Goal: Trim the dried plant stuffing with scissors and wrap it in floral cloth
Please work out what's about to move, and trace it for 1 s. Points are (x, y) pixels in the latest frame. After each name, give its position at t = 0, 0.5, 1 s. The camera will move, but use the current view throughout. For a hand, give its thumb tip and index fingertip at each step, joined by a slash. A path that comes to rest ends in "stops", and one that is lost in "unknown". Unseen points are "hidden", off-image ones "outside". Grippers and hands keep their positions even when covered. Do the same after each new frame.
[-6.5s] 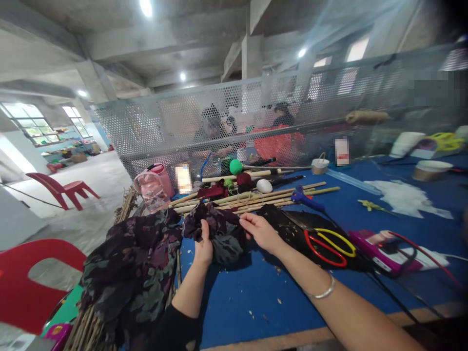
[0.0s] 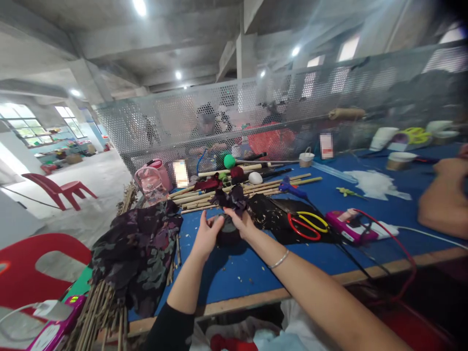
dark floral cloth bundle: (232, 212) (228, 218) (221, 218)
left hand: (220, 216)/(206, 210) (238, 239)/(238, 229) (226, 213)/(227, 214)

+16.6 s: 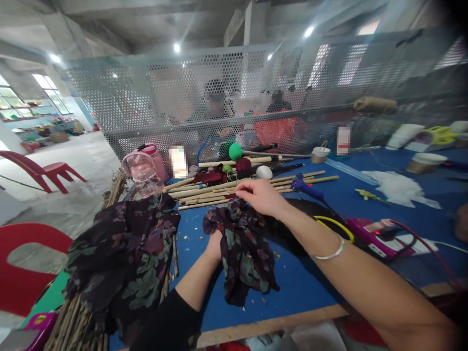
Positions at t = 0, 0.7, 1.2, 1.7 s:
right hand: (236, 194)/(234, 197) (246, 215)/(245, 216) (236, 216)/(234, 221) (236, 228)/(219, 211)

